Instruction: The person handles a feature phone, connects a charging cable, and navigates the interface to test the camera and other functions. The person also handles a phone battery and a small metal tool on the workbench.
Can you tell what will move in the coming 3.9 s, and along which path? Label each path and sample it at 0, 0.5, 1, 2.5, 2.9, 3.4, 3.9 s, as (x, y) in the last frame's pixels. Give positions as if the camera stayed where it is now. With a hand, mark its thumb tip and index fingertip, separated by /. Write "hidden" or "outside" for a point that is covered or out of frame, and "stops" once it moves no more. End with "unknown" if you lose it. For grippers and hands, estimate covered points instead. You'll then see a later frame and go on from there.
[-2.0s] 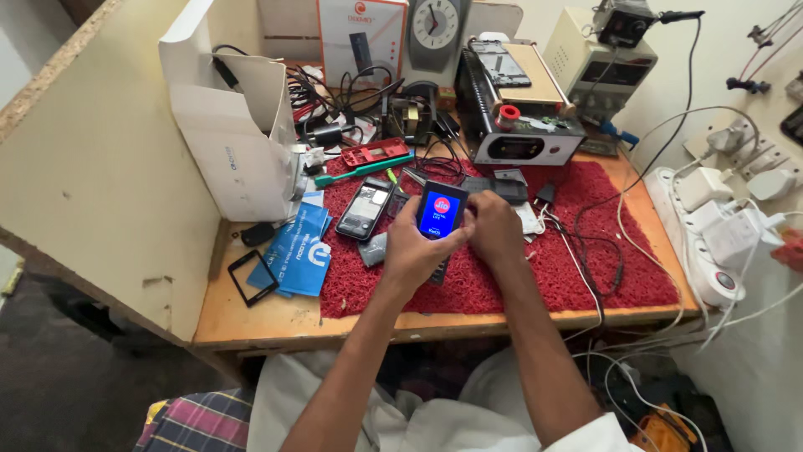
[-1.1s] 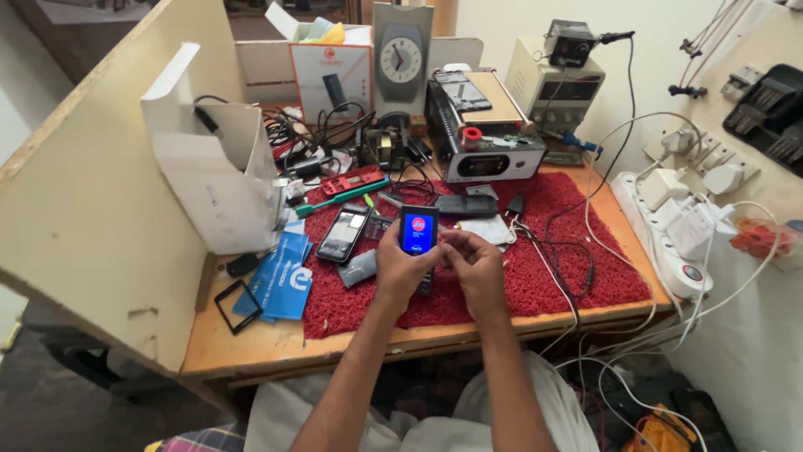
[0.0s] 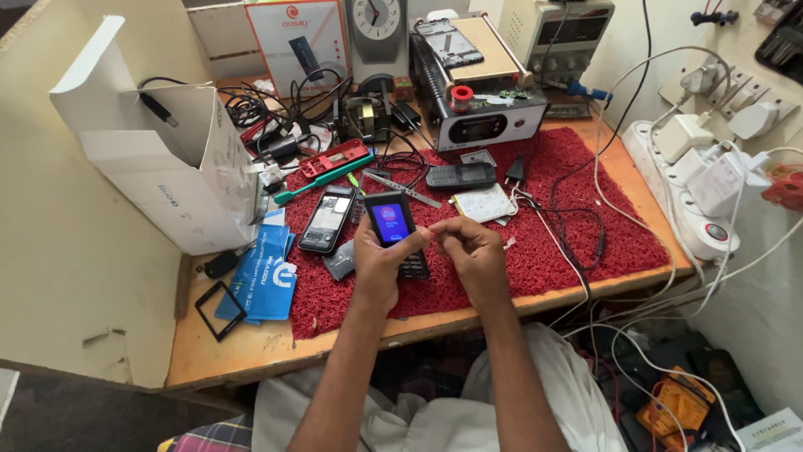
black feature phone with blue lit screen: (397, 235) (400, 237) (410, 238) (418, 243) (409, 246) (414, 243) (398, 235)
pink rubber band: (428, 234) (430, 236) (458, 247) hidden hidden hidden hidden
left hand: (427, 234)/(403, 212) (431, 235)/(407, 213) (440, 243)/(421, 214) (446, 246)/(412, 236) (437, 243)/(403, 228) (447, 249)/(408, 234) (426, 232)/(407, 213)
right hand: (443, 237)/(431, 230) (449, 241)/(435, 235) (478, 223)/(476, 246) (437, 265)/(418, 225) (434, 264)/(415, 234) (434, 266)/(408, 218) (517, 223)/(504, 216)

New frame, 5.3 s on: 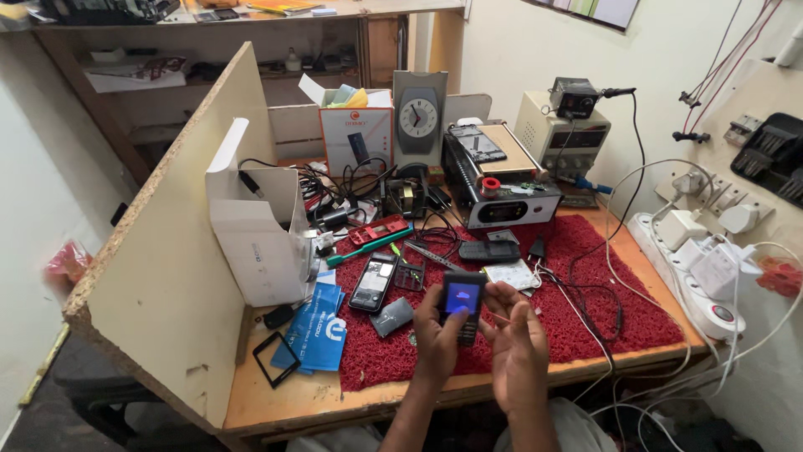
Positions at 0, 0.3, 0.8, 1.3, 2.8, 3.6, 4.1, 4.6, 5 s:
black feature phone with blue lit screen: (460, 309) (490, 321) (485, 331) (481, 340) (438, 302) (447, 307) (453, 282) (484, 294) (487, 304)
pink rubber band: hidden hidden (509, 308) hidden (441, 297) (440, 295) (453, 282) (486, 292) (489, 299)
left hand: (467, 307)/(465, 295) (487, 331)/(482, 314) (487, 328)/(488, 319) (484, 335)/(480, 325) (433, 296)/(450, 312) (431, 287)/(449, 294) (431, 277)/(451, 273) (469, 290)/(467, 266) (479, 301)/(476, 252)
right hand: (525, 306)/(500, 287) (521, 315)/(504, 302) (507, 319)/(498, 316) (491, 343)/(501, 326) (452, 308)/(463, 263) (455, 304)/(464, 274) (468, 287)/(461, 268) (503, 299)/(483, 286) (508, 312)/(482, 288)

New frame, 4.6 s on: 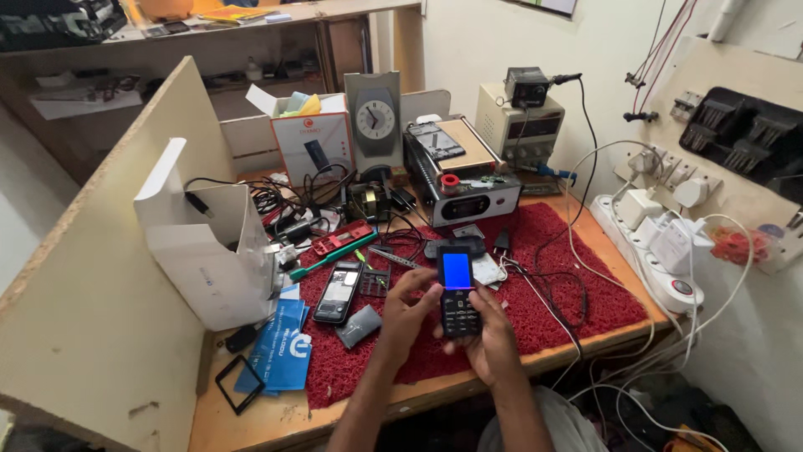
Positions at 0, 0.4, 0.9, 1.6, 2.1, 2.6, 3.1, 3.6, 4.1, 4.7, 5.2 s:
black feature phone with blue lit screen: (458, 291) (460, 300) (455, 296) (470, 298) (553, 238) stops
pink rubber band: (458, 289) (460, 297) (455, 293) (470, 297) (553, 238) stops
white Vivo phone battery: (487, 270) (487, 270) (487, 270) (487, 270) (487, 270) (487, 270) (487, 270) (474, 273) (468, 255) (465, 247) (465, 247)
left hand: (441, 289)/(438, 264) (447, 299)/(444, 249) (436, 288)/(438, 247) (435, 286)/(437, 260) (450, 295)/(457, 281) (453, 300)/(461, 291) (456, 303)/(462, 294) (464, 287)/(463, 261) (464, 282)/(464, 235) (460, 289)/(465, 279) (479, 288)/(476, 282)
right hand: (475, 294)/(456, 283) (482, 307)/(455, 285) (475, 306)/(447, 282) (496, 299)/(486, 273) (562, 236)/(575, 233) (493, 286)/(511, 265) (498, 287)/(503, 272) (497, 290)/(501, 274) (494, 287)/(500, 275) (477, 295)/(481, 288) (482, 293)/(487, 289)

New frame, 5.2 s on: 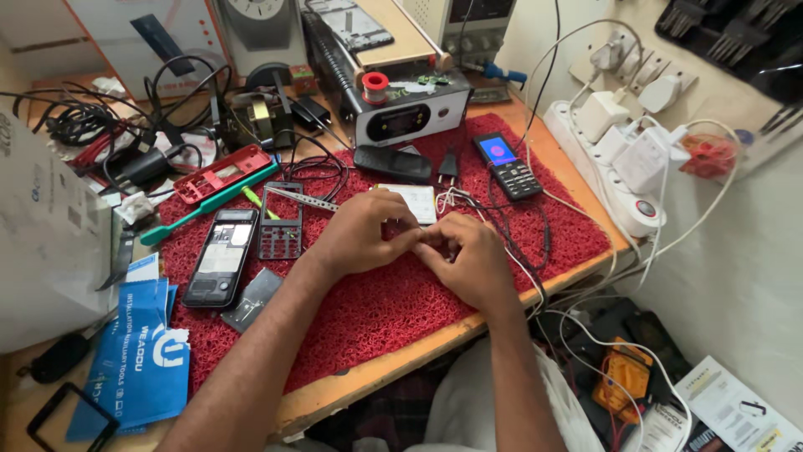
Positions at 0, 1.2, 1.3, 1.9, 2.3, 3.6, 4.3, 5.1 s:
small flat metal blade: (422, 230) (428, 230) (430, 229) (437, 223) (442, 219) (426, 220) (432, 228) (432, 217)
left hand: (416, 239)/(412, 230) (421, 218)/(424, 228) (421, 222)/(426, 231) (428, 221)/(436, 215) (432, 225)/(433, 237) (401, 209)/(421, 182) (397, 206)/(415, 181) (400, 201)/(426, 204)
right hand: (421, 245)/(427, 238) (437, 239)/(432, 245) (436, 239)/(431, 245) (416, 244)/(419, 239) (447, 211)/(448, 209) (423, 229)/(433, 212) (431, 235)/(434, 210) (439, 231)/(441, 210)

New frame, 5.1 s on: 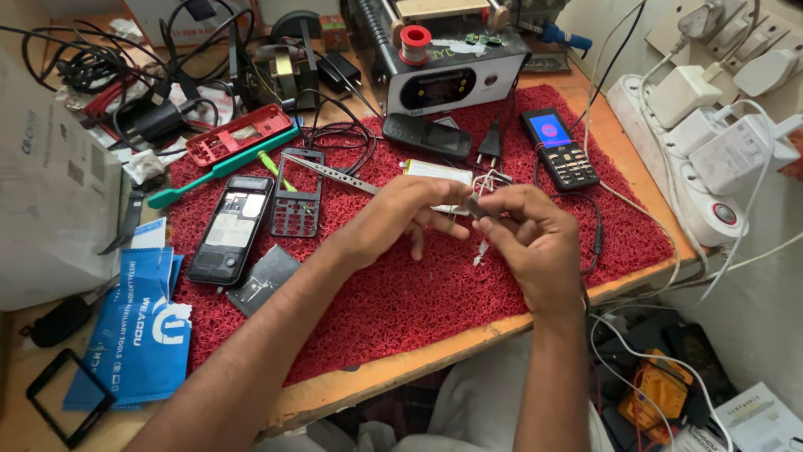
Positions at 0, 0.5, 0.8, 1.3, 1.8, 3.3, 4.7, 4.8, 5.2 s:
small flat metal blade: (476, 207) (477, 202) (476, 201) (469, 206) (471, 205) (450, 224) (457, 234) stops
left hand: (440, 185)/(468, 191) (429, 161)/(476, 197) (429, 161)/(471, 189) (431, 160)/(469, 191) (426, 160)/(474, 198) (415, 154)/(474, 209) (403, 172)/(386, 184) (401, 170)/(384, 176) (425, 197)/(412, 139)
right hand: (482, 224)/(488, 201) (482, 213)/(485, 198) (485, 213)/(485, 196) (480, 214)/(483, 200) (481, 217)/(484, 204) (466, 228)/(470, 216) (471, 226)/(470, 212) (460, 229)/(467, 200) (452, 224)/(474, 171)

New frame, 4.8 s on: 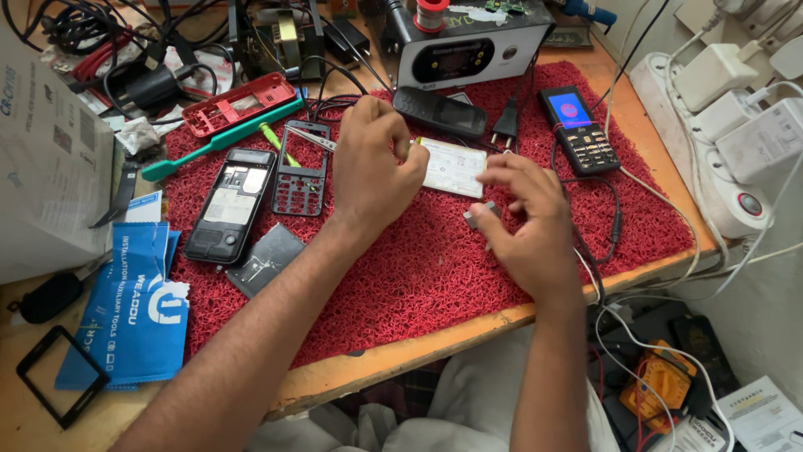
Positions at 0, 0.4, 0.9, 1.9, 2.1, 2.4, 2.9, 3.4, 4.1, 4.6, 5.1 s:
white Vivo phone battery: (452, 168) (453, 166) (484, 175) (483, 173) (483, 172) (492, 178) (498, 187) (496, 189) (499, 182) (491, 170) (463, 167)
left hand: (413, 146)/(396, 152) (438, 177)/(426, 113) (459, 176)/(463, 114) (444, 157)/(444, 124) (445, 157)/(446, 124) (451, 164)/(459, 133) (456, 155)/(466, 143) (448, 140)/(462, 143) (454, 153)/(465, 144) (451, 141)/(447, 130) (462, 172)/(476, 145)
right hand: (475, 211)/(484, 181) (466, 206)/(492, 149) (486, 194)/(501, 155) (496, 188)/(500, 170) (496, 187)/(500, 171) (512, 183)/(519, 162) (523, 186)/(527, 159) (522, 185)/(525, 158) (522, 185)/(534, 158) (511, 191)/(528, 166) (464, 212)/(470, 193)

